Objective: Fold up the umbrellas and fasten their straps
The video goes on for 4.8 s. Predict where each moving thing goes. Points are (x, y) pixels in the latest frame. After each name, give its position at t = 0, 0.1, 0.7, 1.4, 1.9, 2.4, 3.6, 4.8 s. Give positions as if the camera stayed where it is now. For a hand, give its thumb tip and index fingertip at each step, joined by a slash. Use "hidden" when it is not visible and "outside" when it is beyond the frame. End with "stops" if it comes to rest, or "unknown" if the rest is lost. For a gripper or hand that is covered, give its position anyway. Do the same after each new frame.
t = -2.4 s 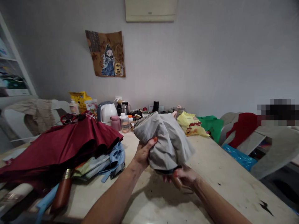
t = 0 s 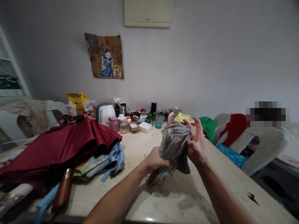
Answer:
gray folding umbrella with wooden handle: (172, 148) (169, 147) (161, 144) (165, 141) (167, 150) (163, 157) (172, 158) (155, 143)
left hand: (174, 165)/(174, 154) (173, 160)/(173, 152) (162, 150)/(165, 152) (168, 154)/(165, 144) (167, 144)/(152, 125) (150, 126)/(148, 130) (170, 161)/(178, 160) unknown
right hand: (189, 140)/(194, 119) (184, 143)/(187, 124) (173, 144)/(176, 151) (167, 148)/(165, 134) (170, 144)/(171, 136) (169, 149)/(167, 137) (174, 137)/(173, 132) (170, 155)/(166, 155)

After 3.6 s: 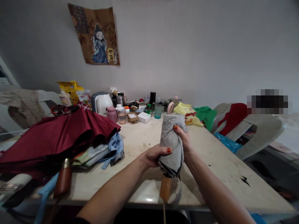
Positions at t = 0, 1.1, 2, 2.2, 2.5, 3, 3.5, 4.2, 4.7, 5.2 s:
gray folding umbrella with wooden handle: (171, 146) (154, 133) (156, 133) (156, 135) (162, 140) (162, 133) (162, 135) (160, 131) (157, 128) (159, 126)
right hand: (174, 125)/(174, 121) (170, 144)/(166, 144) (170, 150)/(173, 152) (173, 128)/(171, 127) (168, 123)/(166, 121) (161, 119)/(169, 110) (175, 128)/(166, 113) (171, 123)/(172, 123) (176, 122)/(175, 118) (176, 123)/(178, 124)

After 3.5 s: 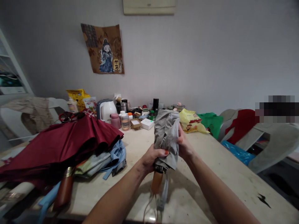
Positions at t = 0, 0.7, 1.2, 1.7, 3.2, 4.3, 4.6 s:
gray folding umbrella with wooden handle: (165, 144) (163, 140) (161, 136) (163, 135) (160, 134) (176, 146) (172, 142)
left hand: (170, 154)/(171, 149) (172, 152)/(168, 141) (167, 149)/(162, 137) (170, 151)/(163, 138) (163, 148)/(159, 137) (177, 168)/(179, 161) (174, 163)/(171, 152)
right hand: (179, 138)/(169, 121) (175, 132)/(176, 132) (180, 131)/(179, 126) (180, 131)/(182, 133) (194, 123)/(196, 122) (179, 131)/(178, 126) (169, 132)/(175, 123)

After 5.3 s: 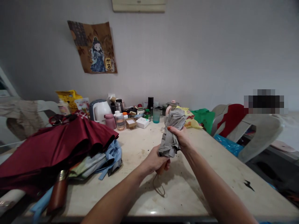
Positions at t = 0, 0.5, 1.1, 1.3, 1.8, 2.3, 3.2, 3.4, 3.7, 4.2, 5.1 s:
gray folding umbrella with wooden handle: (171, 137) (170, 136) (166, 143) (166, 141) (161, 134) (165, 135) (163, 146) (163, 140) (163, 148) (143, 134) (150, 133)
left hand: (170, 157)/(168, 153) (148, 139)/(147, 146) (152, 135)/(151, 132) (169, 149)/(165, 140) (163, 143)/(159, 136) (164, 152)/(159, 137) (168, 157)/(169, 142) (167, 153)/(162, 138) (169, 158)/(168, 149) (148, 139)/(146, 134) (155, 144)/(150, 133)
right hand: (168, 126)/(171, 122) (168, 128)/(171, 121) (167, 132)/(166, 127) (168, 130)/(168, 125) (168, 139)/(166, 132) (158, 133)/(162, 127) (159, 138)/(160, 133) (157, 133)/(162, 128) (159, 134)/(162, 127) (153, 149)/(149, 136) (155, 141)/(159, 149)

